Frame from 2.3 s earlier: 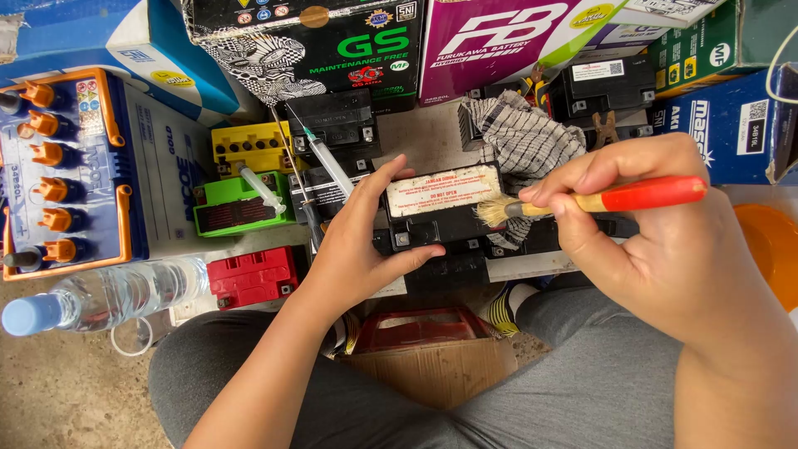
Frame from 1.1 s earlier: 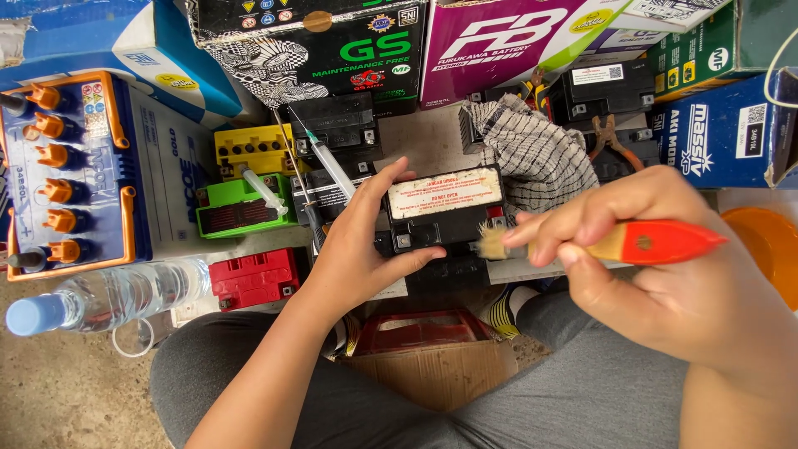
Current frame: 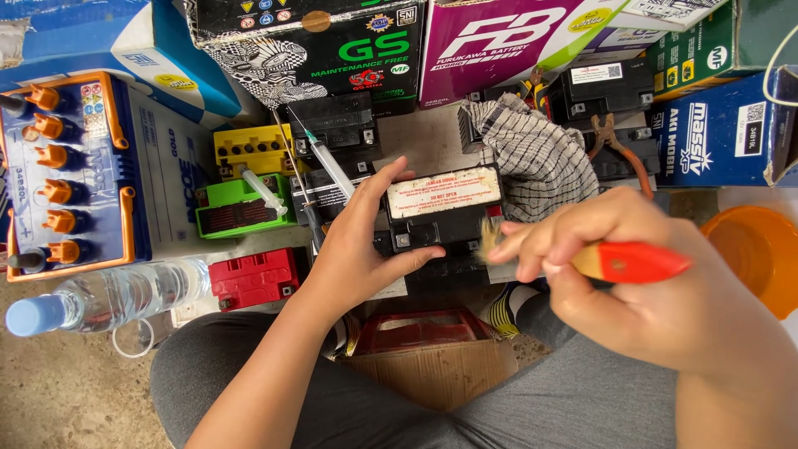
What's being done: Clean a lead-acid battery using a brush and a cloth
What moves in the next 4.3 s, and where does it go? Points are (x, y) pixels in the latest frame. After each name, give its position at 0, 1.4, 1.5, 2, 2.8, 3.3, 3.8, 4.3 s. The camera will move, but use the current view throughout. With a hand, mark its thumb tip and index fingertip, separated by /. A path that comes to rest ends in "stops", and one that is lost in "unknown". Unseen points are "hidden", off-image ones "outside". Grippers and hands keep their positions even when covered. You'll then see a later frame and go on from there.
wooden paintbrush with red-tipped handle: (586, 258) (618, 233) (647, 214) (641, 224) (468, 297) (490, 278) (466, 298) (491, 272)
left hand: (439, 257)/(402, 162) (437, 255)/(402, 162) (438, 254)/(402, 163) (437, 255)/(401, 164) (428, 256)/(400, 160) (417, 260)/(385, 156) (398, 262)/(369, 154) (406, 259)/(382, 165)
right hand: (554, 269)/(562, 267) (598, 235)/(568, 228) (616, 216)/(583, 197) (616, 222)/(583, 222) (463, 294)/(443, 289) (474, 291)/(449, 282) (450, 297)/(443, 296) (478, 284)/(453, 273)

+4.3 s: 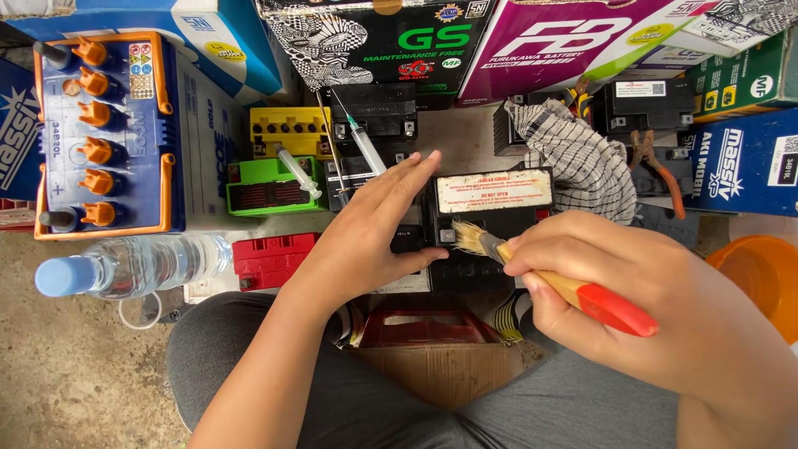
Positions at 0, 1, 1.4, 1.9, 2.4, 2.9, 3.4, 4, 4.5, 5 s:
wooden paintbrush with red-tipped handle: (552, 277) (569, 290) (584, 286) (584, 288) (530, 301) (702, 263) (703, 265) (729, 222) (723, 154) (588, 177)
left hand: (443, 256)/(435, 159) (442, 254)/(439, 164) (442, 254)/(439, 164) (442, 252)/(440, 165) (443, 253)/(438, 165) (440, 253)/(439, 164) (441, 252)/(450, 174) (441, 252)/(450, 175) (442, 258)/(442, 166) (366, 185)/(368, 152)
right hand: (536, 287)/(511, 274) (545, 293)/(527, 283) (555, 287)/(546, 296) (554, 289)/(554, 296) (519, 277)/(508, 267) (655, 238)/(630, 237) (652, 245)/(623, 253) (676, 209)/(652, 217) (694, 145)/(678, 133) (614, 217)/(564, 169)

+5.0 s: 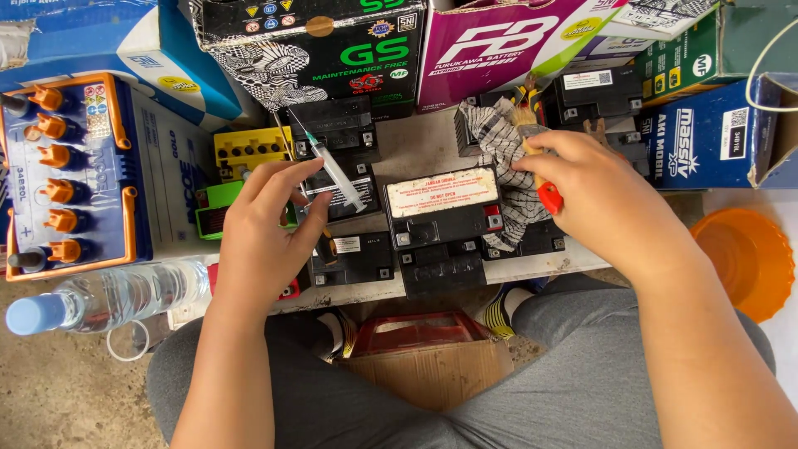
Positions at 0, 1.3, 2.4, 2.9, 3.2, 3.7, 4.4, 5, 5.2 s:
wooden paintbrush with red-tipped handle: (539, 168) (543, 136) stops
screwdriver with black and orange handle: (301, 187) (278, 191) (690, 95) (673, 130) (664, 135) (653, 139) (649, 170) (648, 158) (640, 143)
left hand: (324, 196)/(321, 165) (317, 246)/(276, 201) (443, 240)/(417, 186) (424, 219)/(426, 185) (424, 219)/(426, 185) (424, 219)/(424, 184) (424, 218)/(430, 187) (424, 218)/(430, 185) (428, 221)/(419, 180)
right hand: (571, 204)/(518, 163) (531, 165)/(491, 142) (668, 94)/(715, 71) (682, 131)/(713, 93) (672, 122)/(706, 98) (660, 119)/(700, 102) (630, 162)/(671, 143) (655, 142)/(688, 128) (646, 138)/(685, 135)

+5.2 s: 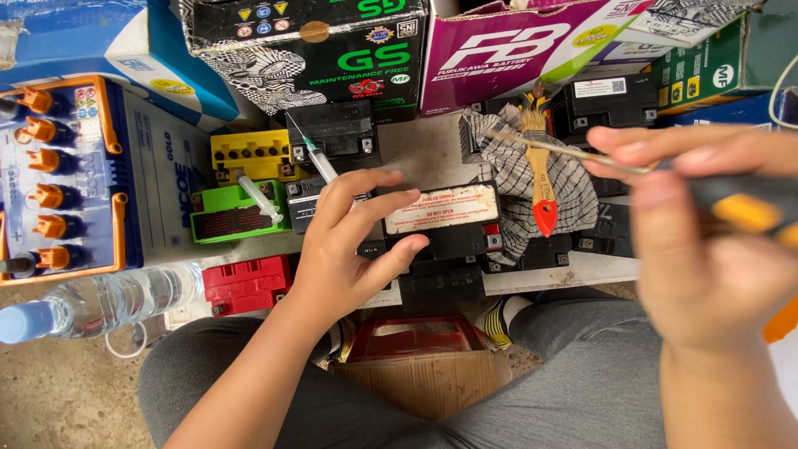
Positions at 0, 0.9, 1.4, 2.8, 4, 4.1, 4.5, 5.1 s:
wooden paintbrush with red-tipped handle: (540, 171) (540, 171) (540, 171) (637, 153) (479, 290) (502, 303) (564, 139) (514, 166)
screwdriver with black and orange handle: (648, 175) (278, 197) (293, 203) (304, 205) stops
left hand: (422, 239)/(413, 196) (292, 207)/(288, 186) (309, 214)/(296, 185) (395, 286)/(345, 184) (422, 273)/(395, 172) (426, 279)/(396, 172) (427, 266)/(400, 187) (418, 238)/(394, 170)
right hand: (655, 167)/(698, 168) (491, 174)/(469, 131) (573, 209)/(524, 169) (684, 125)/(660, 130) (475, 307)/(467, 288) (496, 304)/(484, 297) (604, 161)/(604, 100) (521, 206)/(516, 169)

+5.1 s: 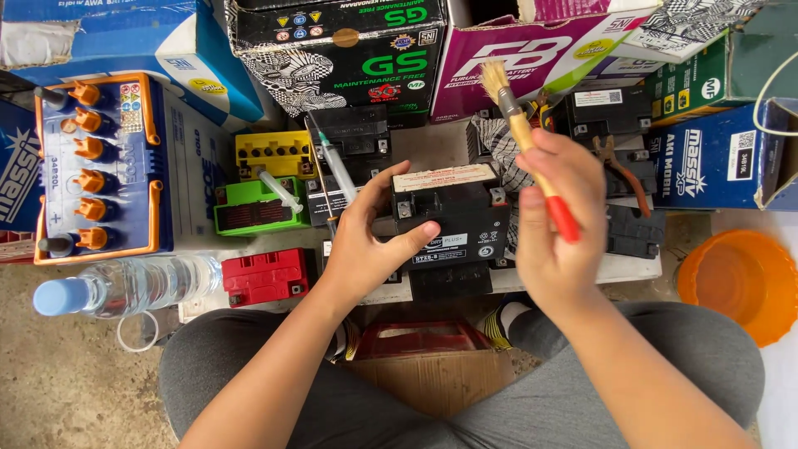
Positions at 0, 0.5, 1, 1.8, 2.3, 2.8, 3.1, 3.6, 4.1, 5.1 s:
small black battery with white warning label: (449, 215) (447, 217) (449, 213) (461, 213) (464, 225) (465, 226) (463, 226) (462, 226) (460, 216) (406, 236)
wooden paintbrush with red-tipped handle: (529, 150) (502, 148) (486, 243) (571, 140) (477, 113) (403, 114) (387, 112) stops
black and white checkered cloth: (506, 156) (506, 156) (506, 156) (506, 156) (506, 156) (506, 156) (506, 156) (586, 164) (475, 234) (459, 218)
left hand: (435, 226)/(411, 166) (444, 241)/(406, 159) (443, 241)/(405, 156) (450, 258)/(426, 179) (449, 272)/(429, 194) (448, 272)/(427, 192) (449, 273)/(430, 193) (449, 272)/(427, 182) (424, 255)/(424, 186) (435, 258)/(423, 198)
right hand: (533, 190)/(528, 156) (506, 178)/(498, 150) (499, 257)/(493, 250) (574, 155)/(572, 140) (498, 113)/(504, 99) (421, 114)/(431, 99) (508, 161)/(529, 107) (629, 177)/(608, 121) (456, 292)/(438, 250) (469, 272)/(449, 233)

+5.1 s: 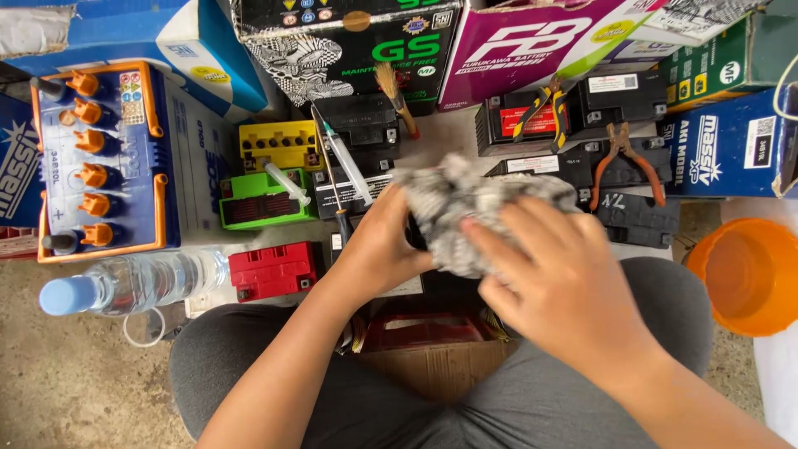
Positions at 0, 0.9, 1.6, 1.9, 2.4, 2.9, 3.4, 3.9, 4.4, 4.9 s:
small black battery with white warning label: (421, 231) (450, 224) (457, 219) (460, 216) (435, 234) (457, 225) (481, 215) (473, 218) (406, 233) (414, 228)
black and white checkered cloth: (480, 212) (473, 171) (474, 203) (510, 194) (478, 189) (465, 200) (540, 175) (538, 184) (520, 191) (488, 190)
left hand: (451, 252)/(439, 191) (461, 258)/(435, 175) (456, 258)/(437, 180) (465, 260)/(443, 181) (454, 254)/(439, 175) (456, 258)/(436, 177) (468, 259)/(447, 182) (466, 274)/(434, 172) (321, 198)/(380, 210) (362, 198)/(426, 197)
right hand: (489, 267)/(469, 227) (465, 217)/(465, 172) (422, 249)/(424, 198) (497, 227)/(509, 179) (446, 226)/(448, 176) (406, 223)/(399, 171) (563, 191)/(539, 176) (555, 198)/(529, 174) (542, 218)/(549, 171) (487, 217)/(488, 164)

